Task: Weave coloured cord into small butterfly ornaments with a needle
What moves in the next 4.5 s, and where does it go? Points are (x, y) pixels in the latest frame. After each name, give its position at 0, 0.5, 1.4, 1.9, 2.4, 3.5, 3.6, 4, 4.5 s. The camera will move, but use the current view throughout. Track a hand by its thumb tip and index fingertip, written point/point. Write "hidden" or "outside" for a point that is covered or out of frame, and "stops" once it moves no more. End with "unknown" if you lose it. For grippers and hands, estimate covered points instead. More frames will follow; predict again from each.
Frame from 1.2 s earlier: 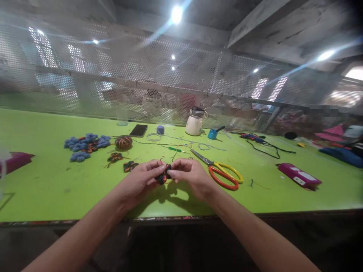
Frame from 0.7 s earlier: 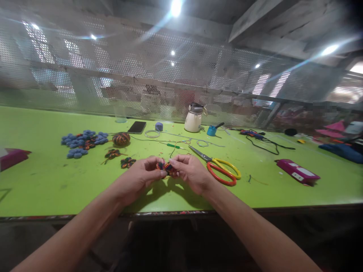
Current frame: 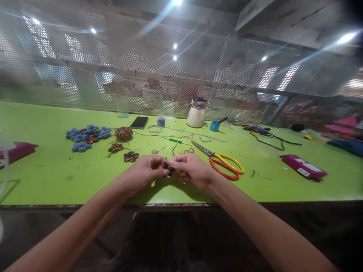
dark multicoloured cord butterfly ornament: (167, 167) (167, 164) (167, 163) (165, 162) (168, 166) (167, 158) (167, 160) stops
left hand: (174, 173)/(171, 172) (171, 168)/(169, 168) (170, 168)/(166, 167) (169, 167)/(165, 167) (172, 174)/(168, 171) (170, 162)/(169, 159) (171, 162)/(169, 159) (172, 162)/(172, 158) (172, 167)/(172, 162)
right hand: (167, 163)/(175, 170) (169, 161)/(175, 166) (172, 156)/(173, 161) (170, 164)/(169, 160) (167, 162)/(176, 167) (171, 158)/(175, 163) stops

